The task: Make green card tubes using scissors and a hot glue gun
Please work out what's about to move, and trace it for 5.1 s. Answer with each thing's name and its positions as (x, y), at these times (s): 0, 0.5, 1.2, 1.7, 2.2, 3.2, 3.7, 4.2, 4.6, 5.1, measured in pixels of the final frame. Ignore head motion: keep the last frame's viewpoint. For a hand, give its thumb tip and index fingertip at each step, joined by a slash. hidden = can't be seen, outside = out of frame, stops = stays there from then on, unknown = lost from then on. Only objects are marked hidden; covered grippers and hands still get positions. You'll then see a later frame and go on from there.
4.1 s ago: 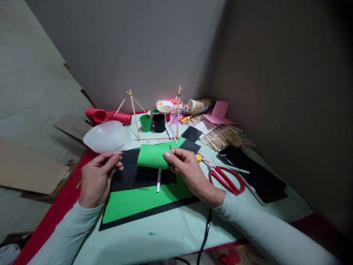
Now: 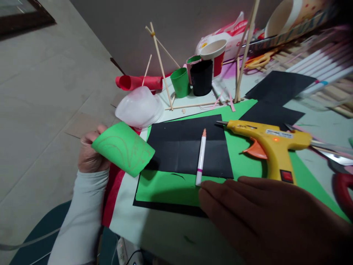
green card tube: hidden hidden (151, 145) (155, 144) (159, 153) (184, 155) (189, 156) (188, 154) (185, 163) (177, 176)

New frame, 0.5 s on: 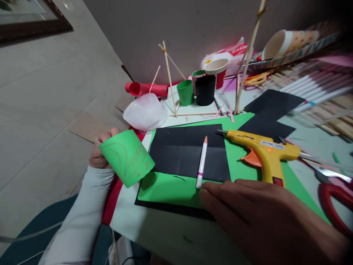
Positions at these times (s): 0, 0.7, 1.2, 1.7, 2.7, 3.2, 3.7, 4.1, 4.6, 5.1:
green card tube: hidden (156, 147) (161, 147) (166, 154) (188, 158) (192, 159) (192, 157) (189, 164) (183, 174) (190, 141)

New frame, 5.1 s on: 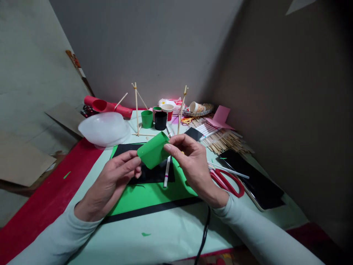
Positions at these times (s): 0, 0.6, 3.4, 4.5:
green card tube: (154, 150) (145, 154) (147, 162) (145, 160)
left hand: (144, 157)/(145, 158) (145, 162)/(142, 149) (142, 169)/(138, 162) (140, 166)/(135, 160)
right hand: (164, 145)/(168, 147) (171, 144)/(167, 146) unknown

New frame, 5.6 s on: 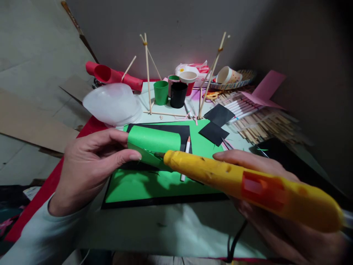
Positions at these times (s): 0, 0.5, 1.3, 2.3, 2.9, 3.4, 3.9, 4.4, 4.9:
green card tube: (154, 145) (147, 143) (137, 137) (109, 122) (124, 133) (152, 148) (153, 148) (157, 150) (169, 150)
yellow hot glue gun: (248, 184) (252, 178) (277, 144) (207, 147) (212, 149) stops
left hand: (145, 152)/(138, 142) (136, 147)/(128, 137) (131, 137)/(123, 128) (105, 121)/(93, 122) (121, 138)/(108, 136) (145, 158)/(135, 161) (159, 156)/(149, 140) (160, 156)/(149, 147) (156, 156)/(149, 133)
right hand: (237, 196)/(218, 163) (231, 193)/(222, 163) (248, 173)/(236, 165) (205, 143)/(196, 148) (221, 152)/(220, 165) (164, 153)/(177, 152) (168, 151)/(181, 159) (166, 154)/(181, 158) (179, 161)/(183, 166)

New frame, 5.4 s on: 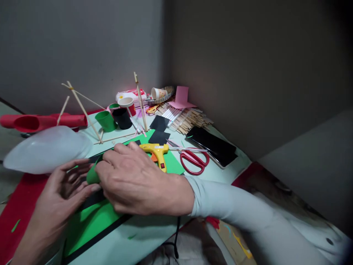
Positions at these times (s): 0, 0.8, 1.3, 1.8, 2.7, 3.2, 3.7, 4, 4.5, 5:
green card tube: (94, 175) (104, 173) (96, 164) (110, 158) (122, 158) (120, 158) (118, 159) (119, 160) (115, 161) (101, 162)
red-handled scissors: (190, 158) (181, 155) (198, 165) (184, 165) (139, 167) (138, 170) (137, 170) (138, 169) (163, 155) (211, 173)
left hand: (103, 180)/(88, 163) (89, 173)/(89, 157) (78, 162)/(79, 150) (92, 155)/(92, 143) (108, 163)/(107, 147) (107, 161)/(104, 148) (105, 160)/(102, 148) (106, 159)/(104, 148) (104, 158)/(101, 148) (83, 160)/(80, 150)
right hand: (105, 185)/(109, 182) (192, 165)/(194, 166) (207, 175)/(208, 174) unknown

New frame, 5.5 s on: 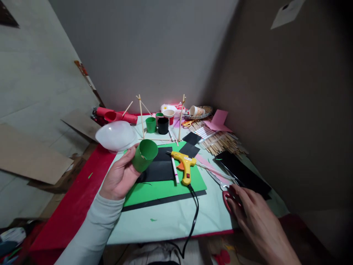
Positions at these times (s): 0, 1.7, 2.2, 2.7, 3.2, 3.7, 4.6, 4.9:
green card tube: (145, 155) (140, 166) (139, 165) (136, 163) (133, 162) stops
left hand: (135, 151)/(138, 144) (142, 176)/(138, 158) (142, 172)/(144, 169) (136, 170)/(137, 166) (135, 169)/(134, 166) (133, 170)/(133, 167) stops
right hand: (230, 198)/(228, 189) (161, 169)/(158, 143) (168, 172)/(160, 165) (175, 167)/(170, 165) (195, 151)/(197, 148) (186, 147)/(184, 145) (183, 142)/(181, 143) (171, 151)/(172, 146)

